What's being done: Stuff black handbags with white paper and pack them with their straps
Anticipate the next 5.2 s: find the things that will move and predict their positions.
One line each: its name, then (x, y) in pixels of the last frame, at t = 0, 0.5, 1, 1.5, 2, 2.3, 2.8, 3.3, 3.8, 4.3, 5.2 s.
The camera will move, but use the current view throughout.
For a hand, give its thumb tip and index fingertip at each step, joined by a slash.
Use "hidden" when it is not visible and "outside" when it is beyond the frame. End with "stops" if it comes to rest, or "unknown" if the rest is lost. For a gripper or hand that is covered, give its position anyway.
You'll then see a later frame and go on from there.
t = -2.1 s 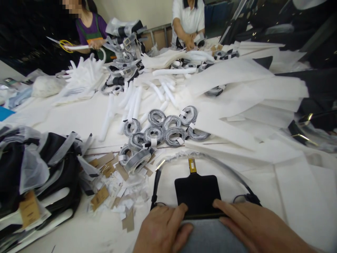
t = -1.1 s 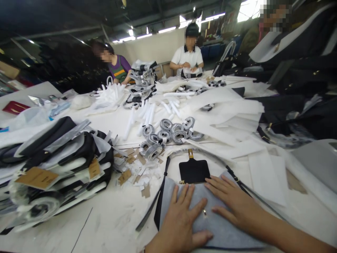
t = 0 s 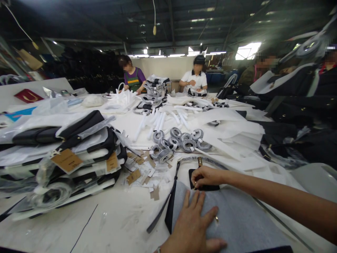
black handbag with gold clasp and white cover sheet: (219, 214) (216, 211) (220, 214) (220, 216) (221, 216) (222, 220) (222, 224) (224, 220) (225, 220) (229, 222) (227, 223)
left hand: (228, 249)/(219, 208) (227, 244)/(218, 205) (225, 248)/(219, 206) (225, 249)/(221, 210) (226, 251)/(221, 211) (229, 252)/(225, 210) outside/(222, 211) (228, 252)/(221, 207) (227, 243)/(220, 213) (228, 224)/(228, 218) (222, 215)/(222, 221)
right hand: (195, 187)/(194, 188) (186, 185)/(185, 190) (204, 196)/(194, 181) (223, 209)/(214, 187) (209, 172)/(201, 170) (229, 213)/(214, 202) (228, 225)/(216, 208) (219, 201)/(209, 194) (224, 211)/(216, 206) (224, 212)/(216, 208) (223, 213)/(217, 209)

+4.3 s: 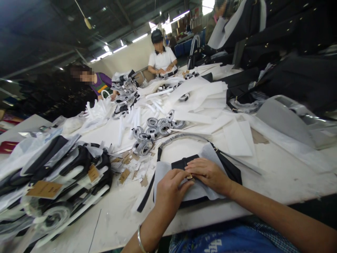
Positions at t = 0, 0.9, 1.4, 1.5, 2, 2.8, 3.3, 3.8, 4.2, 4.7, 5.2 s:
left hand: (192, 182)/(191, 177) (189, 176)/(189, 181) (181, 169)/(184, 172) (181, 166)/(183, 169) (189, 181)/(191, 178) (191, 182)/(192, 183) (185, 171)/(187, 172) (189, 182)/(189, 179) (190, 185)/(193, 185) (189, 185)/(190, 187) (185, 179)/(187, 181)
right hand: (191, 174)/(185, 173) (191, 175)/(185, 173) (193, 175)/(185, 164) (193, 176)/(185, 164) (193, 175)/(187, 170) (194, 175)/(187, 169) (193, 175)/(188, 169) (192, 175)/(188, 173) (193, 176)/(189, 174) (194, 174)/(187, 168) (193, 175)/(188, 171)

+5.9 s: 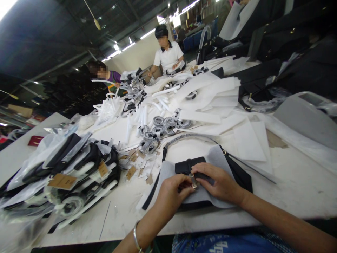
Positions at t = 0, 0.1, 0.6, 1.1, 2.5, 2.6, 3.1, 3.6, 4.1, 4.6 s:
left hand: (194, 191)/(194, 186) (194, 191)/(193, 187) (189, 184)/(192, 184) (187, 177)/(192, 172) (195, 177)/(199, 177) (195, 176)/(198, 175) (197, 179)/(200, 180) (196, 182)/(197, 180) (194, 176)/(195, 177) (198, 179)/(201, 177)

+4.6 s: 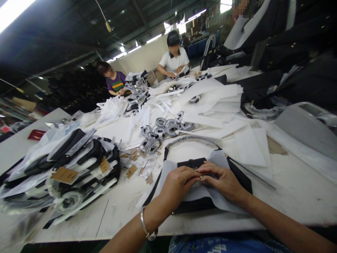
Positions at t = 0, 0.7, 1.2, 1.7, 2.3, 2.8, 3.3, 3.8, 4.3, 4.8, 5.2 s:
left hand: (200, 180)/(203, 178) (198, 178)/(202, 176) (197, 181)/(200, 184) (195, 179)/(199, 181) (195, 177)/(198, 177) (199, 178)/(203, 175) (203, 177)/(207, 177) (205, 166)/(211, 164) (204, 164)/(209, 163) (202, 163)/(201, 156) (203, 164)/(201, 156)
right hand: (199, 179)/(196, 172) (201, 176)/(196, 172) (201, 177)/(196, 174) (201, 178)/(196, 175) (198, 183)/(195, 173) (199, 180)/(196, 170) (200, 179)/(202, 169) (203, 169)/(208, 160) (205, 166)/(206, 163) (205, 163)/(201, 158) (198, 168)/(199, 160)

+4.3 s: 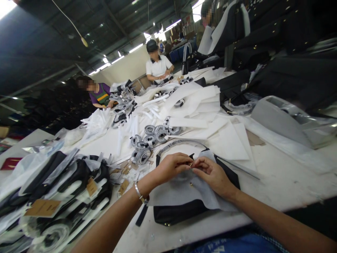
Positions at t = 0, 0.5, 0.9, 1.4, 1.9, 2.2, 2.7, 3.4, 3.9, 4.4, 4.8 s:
left hand: (192, 168)/(197, 165) (191, 167)/(189, 159) (191, 168)/(189, 160) (186, 160)/(187, 157) (181, 164)/(183, 160) (178, 170)/(178, 167) (172, 177)/(173, 179) (173, 177)/(176, 171) (176, 178)/(180, 175) (175, 175)/(178, 171) (174, 178)/(178, 177)
right hand: (193, 170)/(194, 166) (193, 167)/(189, 162) (187, 172)/(188, 164) (185, 165)/(184, 158) (179, 166)/(176, 162) (178, 172)/(171, 164) (173, 178)/(167, 171) (176, 175)/(170, 169) (177, 177)/(172, 172) (177, 176)/(172, 172) (177, 177)/(173, 175)

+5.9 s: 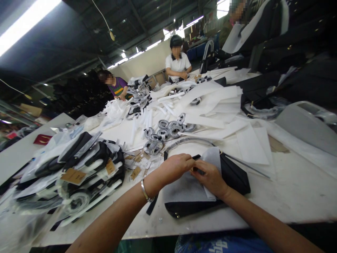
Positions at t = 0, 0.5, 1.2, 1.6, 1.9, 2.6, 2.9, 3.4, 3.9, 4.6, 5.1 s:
left hand: (190, 166)/(192, 169) (190, 169)/(193, 170) (186, 165)/(188, 166) (185, 166)/(186, 166) (186, 168)/(187, 168) (189, 168)/(192, 168) (190, 170)/(197, 168) (191, 172)/(198, 174) (188, 169)/(189, 173) (159, 156)/(161, 153) (113, 235)/(117, 232)
right hand: (192, 168)/(190, 169) (192, 168)/(189, 168) (191, 168)/(188, 160) (193, 167)/(189, 159) (192, 167)/(190, 162) (193, 165)/(190, 158) (194, 164)/(190, 158) (194, 165)/(190, 162) (196, 164)/(190, 158) (196, 164)/(191, 158) (196, 165)/(193, 160)

